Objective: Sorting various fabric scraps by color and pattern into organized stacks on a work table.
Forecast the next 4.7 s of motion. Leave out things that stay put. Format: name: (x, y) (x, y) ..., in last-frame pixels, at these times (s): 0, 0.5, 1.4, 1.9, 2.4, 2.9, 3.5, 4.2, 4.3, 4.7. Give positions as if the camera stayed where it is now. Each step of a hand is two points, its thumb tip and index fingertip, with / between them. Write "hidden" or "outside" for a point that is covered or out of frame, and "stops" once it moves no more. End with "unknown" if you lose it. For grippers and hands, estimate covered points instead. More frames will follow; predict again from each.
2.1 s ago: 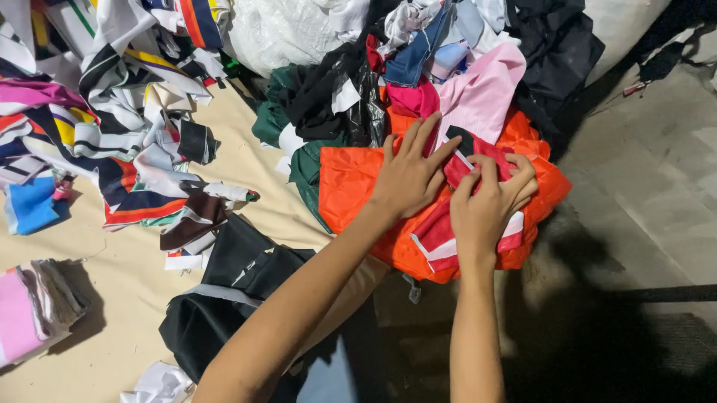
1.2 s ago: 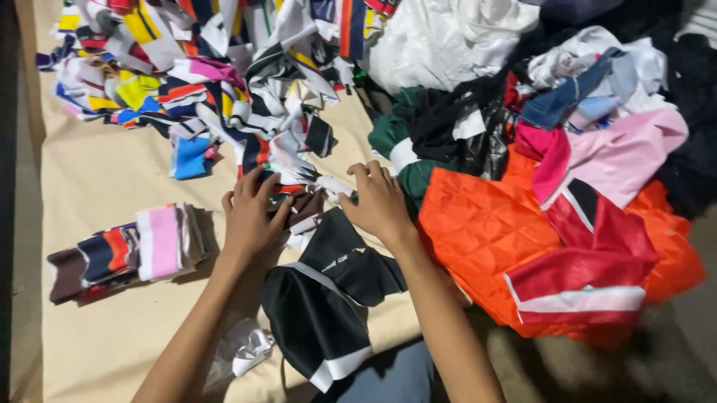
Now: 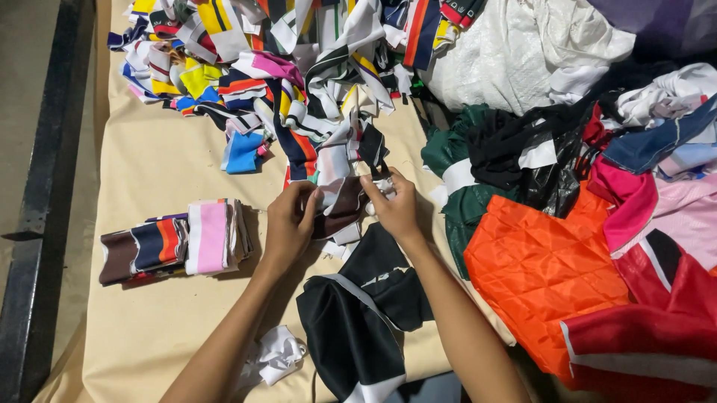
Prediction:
cloth-wrapped thread snips: (383, 186) (416, 172) (400, 179) (378, 194) (363, 200) (373, 190) (366, 191) stops
brown striped fabric scrap: (339, 209) (358, 196) (351, 214) hidden hidden hidden hidden (392, 197) stops
navy, orange and white striped scrap: (327, 181) (327, 181) (347, 188) (323, 212) (326, 219) (342, 205) (347, 218) stops
denim-blue fabric strip: (659, 140) (659, 140) (659, 140) (659, 140) (659, 140) (659, 140) (671, 123) outside outside outside
bunch of white and mauve scraps: (667, 95) (667, 95) (667, 95) (667, 95) (667, 95) (667, 95) (667, 95) (667, 95) (667, 95) (708, 129)
left hand: (319, 193)/(318, 188) (325, 200)/(324, 191) (321, 208)/(317, 193) (312, 207)/(311, 191) (335, 211)/(331, 198) (341, 214)/(339, 200) (468, 175)/(469, 170) outside outside/(702, 214) (650, 185)/(663, 133)
right hand: (359, 177)/(361, 183) (401, 162)/(405, 176) (381, 169)/(384, 185) (349, 191)/(355, 193) (335, 206)/(335, 193) (347, 188)/(354, 184) (640, 109)/(655, 98) outside outside outside

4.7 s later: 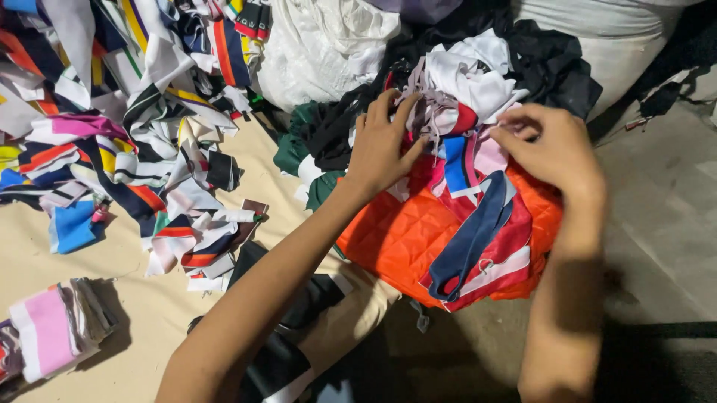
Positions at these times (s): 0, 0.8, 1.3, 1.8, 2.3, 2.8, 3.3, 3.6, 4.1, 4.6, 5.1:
bunch of white and mauve scraps: (465, 78) (486, 160) (487, 174) (474, 173) (492, 195) (468, 190) stops
long black fabric strip: hidden hidden hidden hidden (435, 100) (435, 100) (402, 105) (435, 122) (429, 135) (410, 127) (426, 98)
red scrap with white edge: hidden (406, 108) (406, 108) (406, 108) (406, 108) (406, 108) (406, 108) (406, 108) (406, 108) (406, 111) (455, 78)
left hand: (428, 136)/(418, 95) (460, 175)/(475, 123) (476, 183)/(482, 123) (442, 106)/(444, 109) (486, 173)/(483, 160) (431, 142)/(416, 131) (392, 143)/(384, 136) (368, 109)/(375, 117) (401, 175)/(409, 136) (402, 139)/(392, 110) (385, 119)/(377, 117)
right hand: (492, 134)/(498, 123) (501, 179)/(497, 167) (494, 118)/(508, 108) (472, 100)/(473, 99) (498, 189)/(495, 173) (481, 105)/(487, 92) (421, 123)/(413, 117) (521, 96)/(515, 90) (451, 124)/(447, 115) (424, 116)/(426, 81) (478, 99)/(480, 98)

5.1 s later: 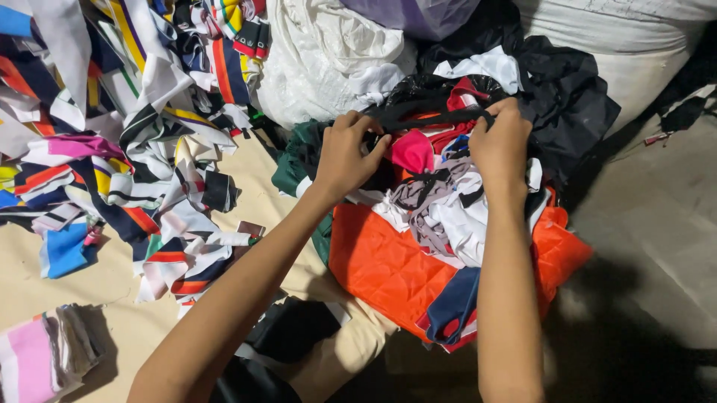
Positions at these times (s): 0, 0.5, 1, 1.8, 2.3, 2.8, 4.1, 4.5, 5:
cloth-wrapped thread snips: (233, 238) (233, 238) (233, 238) (233, 238) (233, 238) (233, 238) (233, 238) (237, 240) (264, 204)
black fabric with white and grey trim: (274, 345) (274, 345) (274, 345) (274, 345) (274, 345) (261, 368) (265, 355) (248, 332) (242, 321)
long black fabric strip: (431, 118) (449, 140) hidden hidden hidden hidden hidden hidden hidden
red scrap with white edge: (462, 98) (410, 137) (412, 130) (405, 119) stops
small white fabric scrap: hidden hidden hidden (405, 115) (336, 180) stops
left hand: (388, 139)/(379, 136) (366, 165)/(367, 159) (323, 191)/(323, 187) (320, 163)/(317, 156) (307, 199)/(297, 173) (161, 263)/(164, 253) (223, 315)/(222, 306) (149, 291)/(162, 278) (118, 276)/(134, 257)
right hand: (487, 118)/(489, 117) (449, 157)/(455, 122) (427, 157)/(421, 153) (436, 113)/(432, 106) (328, 192)/(323, 166) (246, 335)/(246, 316) (259, 291)/(255, 285) (235, 250)/(235, 230) (270, 217)/(268, 199)

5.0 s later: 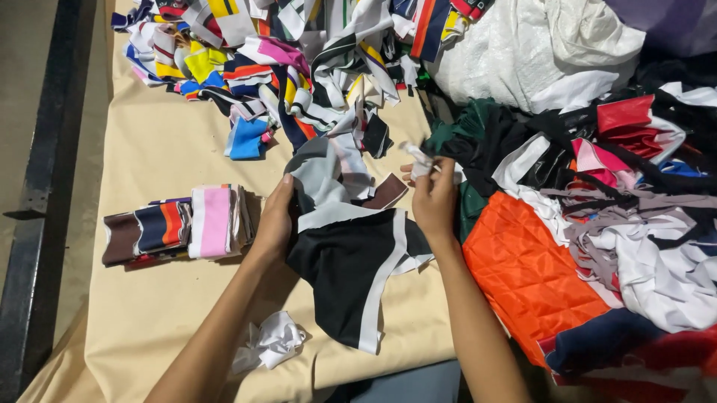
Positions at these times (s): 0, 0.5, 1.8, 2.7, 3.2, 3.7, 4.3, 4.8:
cloth-wrapped thread snips: (419, 160) (403, 199) (411, 182) (404, 199) (384, 229) (422, 218) (391, 204) hidden
black fabric with white and grey trim: (345, 257) (356, 246) (350, 199) (331, 157) (351, 186) (372, 207) (359, 218) (410, 196)
left hand: (290, 175)/(297, 164) (352, 220)/(347, 199) (331, 196)/(320, 159) (323, 165)/(321, 145) (353, 195)/(348, 185) (373, 235)/(357, 185) (360, 222)/(357, 216) (425, 207)/(399, 181)
right hand: (422, 174)/(427, 157) (384, 192)/(384, 186) (385, 178)/(388, 154) (358, 199)/(388, 138) (359, 235)/(382, 201) (381, 211)/(396, 211) (373, 204)/(390, 192) (426, 224)/(420, 198)

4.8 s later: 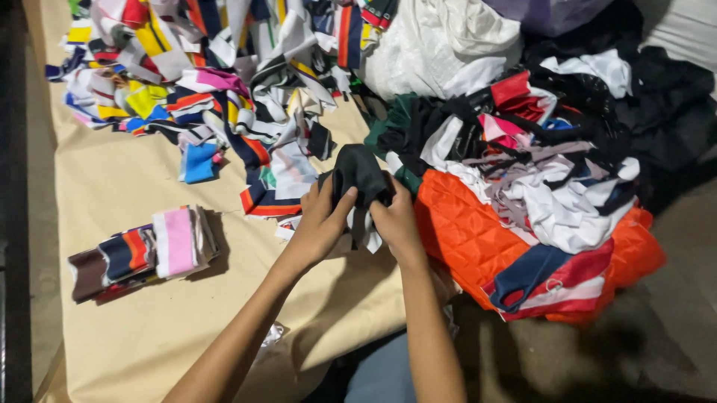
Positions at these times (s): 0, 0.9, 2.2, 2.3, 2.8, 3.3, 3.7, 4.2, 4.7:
cloth-wrapped thread snips: hidden hidden (337, 169) (344, 162) (357, 157) (324, 176) (323, 181) (310, 183) (337, 157)
black fabric with white and grey trim: (358, 185) (557, 144) (511, 142) stops
brown striped fabric scrap: hidden hidden (318, 210) (318, 210) (322, 208) (301, 210) hidden hidden hidden
navy, orange and white striped scrap: (269, 205) (269, 205) (292, 191) (296, 186) (294, 182) (281, 183) (309, 212) (288, 211) (296, 217)
mint, white and navy striped scrap: (289, 171) (289, 171) (289, 171) (289, 171) (289, 171) (289, 171) (289, 171) (289, 171) (304, 170)
left hand: (360, 183)/(341, 170) (433, 157)/(429, 150) (266, 196)/(268, 187) (265, 195)/(267, 189) (302, 224)/(299, 214) (286, 202)/(284, 197) (291, 216)/(289, 206) (267, 209)/(272, 198) (278, 199)/(274, 193)
right hand: (371, 202)/(362, 182) (572, 147)/(570, 137) (324, 174)/(328, 176) (334, 167)/(338, 173) (339, 152)/(343, 159) (311, 180)/(311, 167) (306, 184)/(308, 185) (301, 191)/(297, 164) (320, 161)/(327, 164)

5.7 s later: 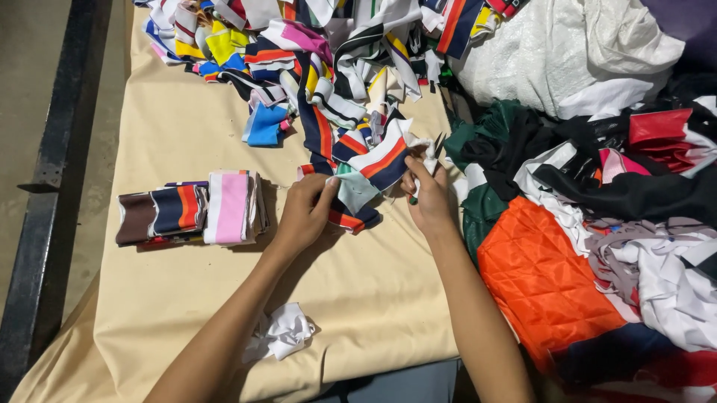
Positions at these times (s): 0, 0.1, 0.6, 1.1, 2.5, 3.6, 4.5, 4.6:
cloth-wrapped thread snips: (429, 160) (429, 159) (422, 157) (378, 189) (373, 192) (377, 189) (389, 175) (391, 178)
mint, white and navy striped scrap: (373, 168) (369, 169) (364, 175) (352, 185) (358, 184) (354, 186) (351, 197) (352, 202)
left hand: (337, 180)/(342, 195) (326, 174)/(334, 192) (327, 178)/(329, 156) (337, 183)/(339, 170) (345, 198)/(347, 193) (335, 183)/(340, 170) (328, 180)/(336, 168) (334, 186)/(341, 174)
right hand: (405, 158)/(411, 155) (402, 154)/(406, 148) (404, 155)/(405, 145) (356, 186)/(356, 172) (358, 199)/(357, 179) (358, 189)/(358, 168) (374, 172)/(389, 148) (371, 171)/(383, 157)

